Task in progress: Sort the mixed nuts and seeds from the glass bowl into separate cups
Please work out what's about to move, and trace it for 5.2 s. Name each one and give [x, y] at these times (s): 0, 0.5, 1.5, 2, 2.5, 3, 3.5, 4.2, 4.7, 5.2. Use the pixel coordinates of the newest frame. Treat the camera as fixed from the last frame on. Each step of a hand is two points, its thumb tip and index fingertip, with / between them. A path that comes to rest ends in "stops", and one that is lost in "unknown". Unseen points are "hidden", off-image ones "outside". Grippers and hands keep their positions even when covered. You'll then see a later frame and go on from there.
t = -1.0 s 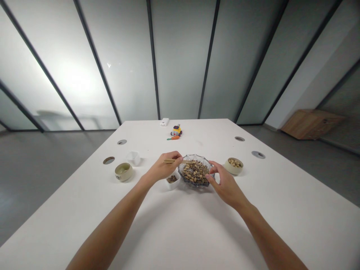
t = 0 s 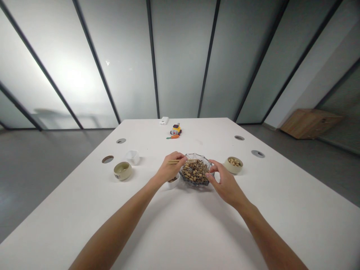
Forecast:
pair of wooden chopsticks: [181, 160] [180, 160] [179, 160] [155, 156] [150, 161] [163, 155] [175, 164] [167, 158] [151, 163] [172, 157]
left hand: [186, 158]/[186, 163] [183, 156]/[184, 161] [183, 158]/[184, 161] [166, 156]/[163, 159] [160, 161]/[157, 163] [170, 153]/[169, 156] [180, 161]/[180, 166] [173, 157]/[173, 161] [160, 162]/[156, 167] [177, 153]/[176, 158]

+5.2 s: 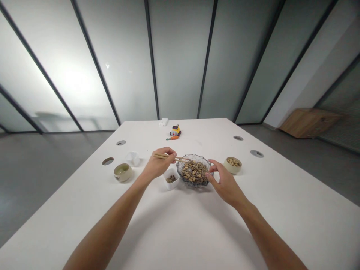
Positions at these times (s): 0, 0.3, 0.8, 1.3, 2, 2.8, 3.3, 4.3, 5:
pair of wooden chopsticks: [172, 158] [177, 161] [178, 162] [178, 163] [157, 154] [170, 157] [199, 179] [233, 167] [215, 168]
left hand: [176, 154]/[176, 159] [180, 158]/[180, 163] [182, 159]/[182, 164] [183, 160]/[182, 165] [166, 152]/[163, 158] [178, 149]/[175, 161] [202, 172]/[204, 172] [172, 186]/[165, 169] [172, 186]/[168, 171]

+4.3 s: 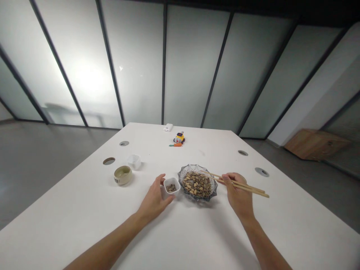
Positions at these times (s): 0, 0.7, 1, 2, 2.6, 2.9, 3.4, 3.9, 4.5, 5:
pair of wooden chopsticks: [237, 184] [219, 183] [221, 183] [225, 185] [222, 185] [226, 187] [228, 191] [222, 191] [230, 194] [232, 191]
left hand: [172, 196]/[166, 176] [171, 196]/[169, 179] [171, 196]/[170, 180] stops
right hand: [222, 174]/[221, 179] [211, 175]/[212, 181] [213, 175]/[214, 181] [215, 177]/[214, 180] [211, 177]/[213, 182] [216, 177]/[216, 180] [214, 184]/[213, 187] [210, 184]/[211, 191] [218, 184]/[213, 186] [219, 183]/[216, 185]

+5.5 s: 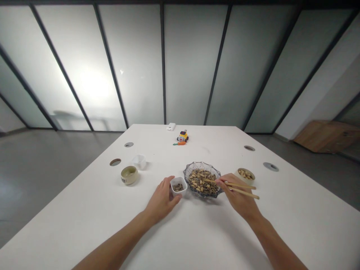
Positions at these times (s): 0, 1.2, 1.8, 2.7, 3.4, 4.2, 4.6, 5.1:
pair of wooden chopsticks: [229, 186] [235, 185] [229, 187] [239, 191] [229, 186] [233, 184] [227, 193] [234, 185]
right hand: [217, 180]/[216, 185] [222, 178]/[223, 183] [216, 181]/[215, 185] [223, 181]/[219, 183] [218, 179]/[216, 183] [222, 177]/[219, 180] [215, 184]/[209, 188] [222, 178]/[219, 182]

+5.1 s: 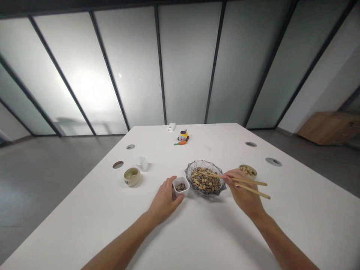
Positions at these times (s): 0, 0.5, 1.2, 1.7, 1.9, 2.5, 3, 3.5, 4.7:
pair of wooden chopsticks: [236, 182] [229, 186] [232, 190] [234, 182] [230, 183] [236, 182] [238, 187] [234, 180] [231, 190]
right hand: [223, 176]/[221, 180] [215, 180]/[214, 184] [216, 182]/[212, 186] [222, 176]/[221, 180] [219, 178]/[217, 182] [223, 175]/[220, 179] [222, 179]/[219, 181] [222, 175]/[220, 178] [218, 182]/[212, 185]

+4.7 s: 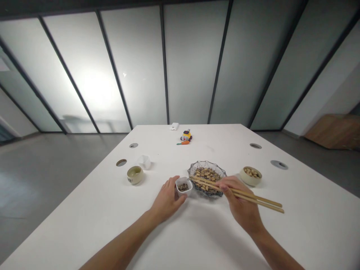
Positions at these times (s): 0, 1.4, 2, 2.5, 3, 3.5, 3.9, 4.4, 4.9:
pair of wooden chopsticks: [235, 192] [229, 182] [236, 181] [231, 188] [228, 185] [231, 188] [230, 185] [227, 183] [234, 181]
right hand: [221, 183]/[215, 185] [217, 176]/[214, 178] [223, 174]/[218, 176] [218, 182]/[213, 181] [216, 177]/[213, 179] [218, 181]/[213, 183] [218, 178]/[215, 180] [215, 177]/[213, 180] [223, 174]/[218, 176]

